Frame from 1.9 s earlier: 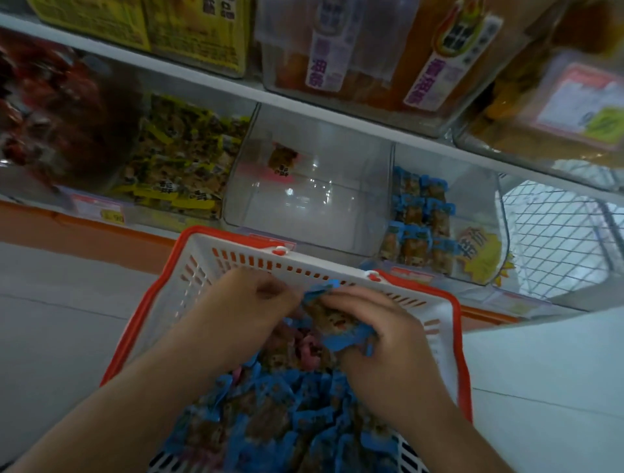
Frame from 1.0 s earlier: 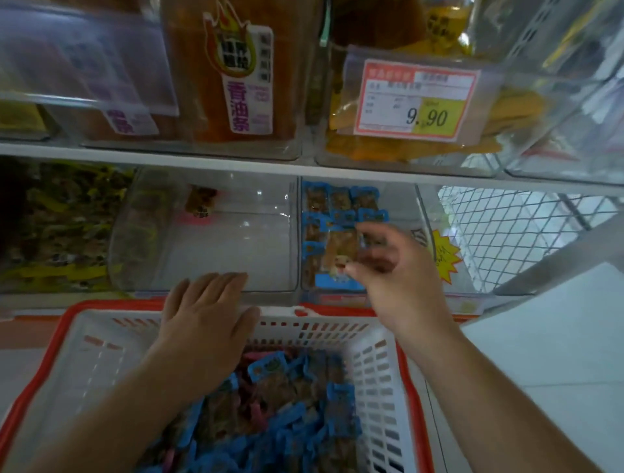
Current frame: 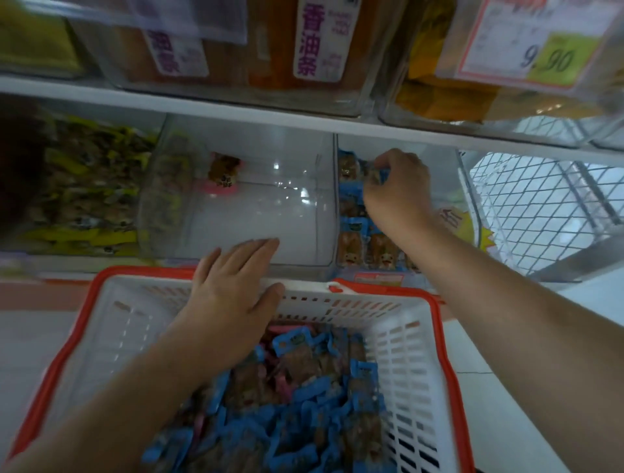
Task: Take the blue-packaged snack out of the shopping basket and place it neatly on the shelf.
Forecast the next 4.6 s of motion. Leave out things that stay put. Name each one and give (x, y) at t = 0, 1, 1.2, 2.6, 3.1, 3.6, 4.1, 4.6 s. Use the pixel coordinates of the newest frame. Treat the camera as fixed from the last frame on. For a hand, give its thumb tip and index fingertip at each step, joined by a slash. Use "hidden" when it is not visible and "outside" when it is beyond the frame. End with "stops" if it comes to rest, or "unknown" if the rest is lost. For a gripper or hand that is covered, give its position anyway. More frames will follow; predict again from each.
white shopping basket with red rim: (253, 405) (282, 419) (274, 418) (246, 387) stops
blue snack packet: hidden (197, 330) (209, 325) hidden (381, 170) (379, 167) (374, 173) (374, 173)
left hand: (282, 280)/(279, 238) (71, 403)/(65, 378) (65, 352)/(58, 320) unknown
right hand: (374, 178)/(374, 168) (196, 326)/(197, 334) (219, 323)/(211, 335) (461, 276)/(478, 252) (455, 270)/(479, 245) (457, 272)/(478, 254) (386, 333)/(383, 342) (338, 367)/(331, 340)

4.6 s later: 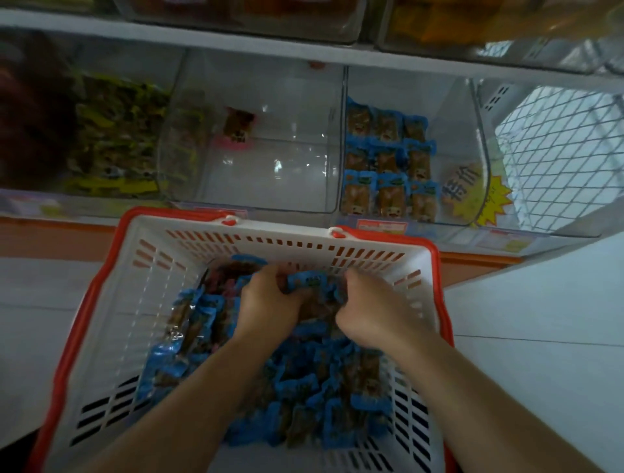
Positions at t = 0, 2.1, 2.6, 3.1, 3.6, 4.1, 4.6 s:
white shopping basket with red rim: (258, 346) (258, 346) (258, 346) (258, 346) (279, 354) (260, 350) (260, 350)
blue snack packet: (312, 297) (421, 130) (416, 129) stops
blue snack packet: hidden hidden hidden (323, 315) (322, 314) (274, 280) (303, 219)
left hand: (308, 285)/(295, 272) (427, 126)/(416, 126) (435, 132)/(440, 135) (152, 314)/(138, 255) (163, 294)/(105, 235) (224, 237)/(235, 259) (281, 235)/(280, 200)
right hand: (339, 308)/(335, 285) (443, 232)/(500, 188) (450, 244)/(481, 202) (345, 303)/(343, 289) (332, 300)/(331, 281) (284, 243)/(280, 218) (315, 230)/(311, 202)

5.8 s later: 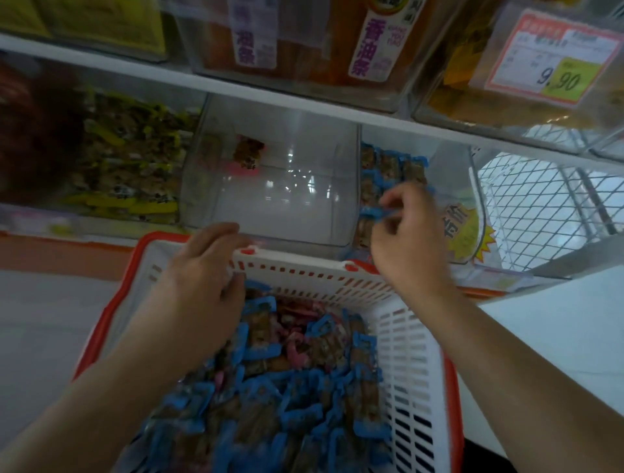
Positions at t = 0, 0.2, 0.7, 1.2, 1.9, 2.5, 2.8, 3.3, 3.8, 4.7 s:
white shopping basket with red rim: (268, 385) (266, 383) (276, 384) (268, 377) (268, 377) (268, 377) (274, 377) (286, 376) (277, 380) (265, 367)
blue snack packet: (260, 327) (260, 327) (262, 311) (301, 285) (400, 190) (393, 195) stops
blue snack packet: hidden hidden hidden hidden hidden hidden hidden hidden (257, 308) (314, 270)
left hand: (238, 274)/(246, 235) (176, 275)/(154, 221) (167, 298)/(133, 251) (277, 280)/(279, 246) (294, 297)/(292, 230) (255, 274)/(270, 234) (160, 312)/(143, 239) (158, 306)/(120, 236) (185, 274)/(177, 244) (295, 264)/(298, 230)
right hand: (381, 224)/(381, 204) (301, 316)/(294, 308) (266, 313)/(275, 317) (294, 293)/(326, 258) (403, 196)/(410, 181) (407, 210)/(404, 192) (281, 334)/(275, 327) (231, 285)/(244, 281) (264, 318)/(263, 287) (330, 280)/(334, 264)

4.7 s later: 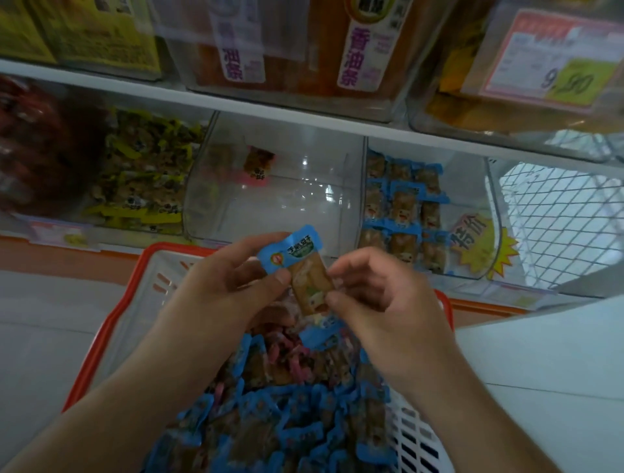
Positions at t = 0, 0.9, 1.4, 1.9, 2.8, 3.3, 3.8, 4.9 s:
blue snack packet: (309, 285) (438, 209) (433, 207) stops
blue snack packet: hidden hidden hidden (334, 366) (272, 332) (332, 258) (373, 235) (366, 246)
left hand: (287, 279)/(292, 243) (434, 199)/(437, 187) (438, 213)/(448, 198) (173, 359)/(185, 299) (261, 312)/(275, 304) (295, 282)/(298, 240) (276, 302)/(264, 229) (187, 287)/(188, 246)
right hand: (325, 295)/(327, 279) (456, 298)/(491, 254) (465, 290)/(490, 265) (350, 355)/(349, 344) (293, 322)/(267, 310) (336, 277)/(350, 250) (374, 236)/(380, 220) (364, 230)/(380, 224)

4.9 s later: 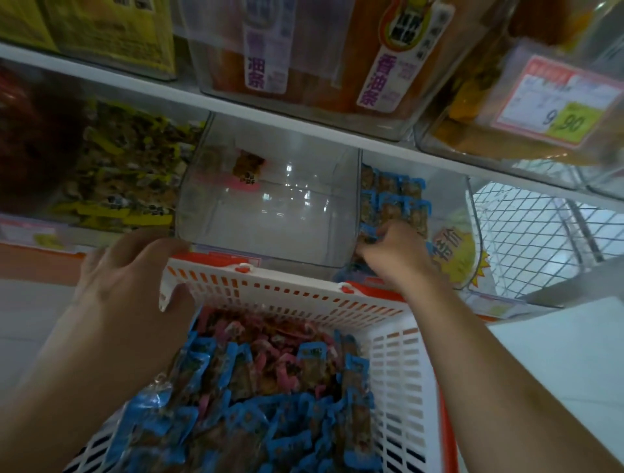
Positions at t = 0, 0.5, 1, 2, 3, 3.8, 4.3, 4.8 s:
white shopping basket with red rim: (258, 400) (258, 388) (258, 388) (258, 388) (254, 403) (272, 402) (260, 402) (259, 390)
blue snack packet: (357, 256) (358, 254) (400, 231) (364, 245) hidden (365, 249) stops
blue snack packet: hidden hidden hidden hidden hidden hidden (230, 321) (282, 302)
left hand: (180, 294)/(182, 251) (250, 309)/(269, 278) (271, 309)/(287, 301) (286, 302)/(303, 265) (126, 307)/(117, 297) (151, 312)/(117, 295) (144, 278)/(142, 260) (264, 293)/(267, 276)
right hand: (357, 240)/(371, 235) (355, 249)/(358, 235) (410, 228)/(409, 226) (369, 248)/(377, 252) (159, 331)/(174, 309) unknown

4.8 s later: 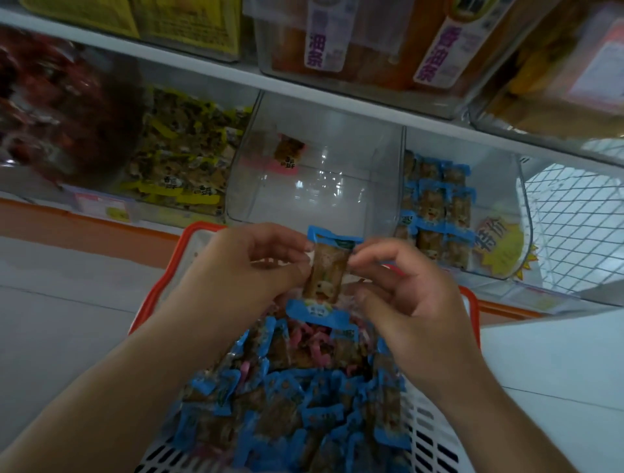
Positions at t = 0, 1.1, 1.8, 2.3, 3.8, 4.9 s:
white shopping basket with red rim: (293, 375) (293, 375) (293, 375) (290, 376) (279, 357) (279, 357)
blue snack packet: (326, 276) (444, 239) (430, 243) (430, 243) (430, 243) hidden
blue snack packet: (345, 349) (345, 349) (345, 349) (343, 344) (424, 292) (481, 250)
left hand: (309, 267)/(313, 250) (448, 255)/(456, 213) (409, 265)/(433, 258) (224, 317)/(203, 259) (428, 317)/(439, 259) (466, 245)/(479, 228)
right hand: (359, 297)/(354, 273) (516, 277)/(527, 265) (525, 267)/(522, 259) (357, 365)/(343, 304) (496, 244)/(509, 226) (506, 284)/(531, 259)

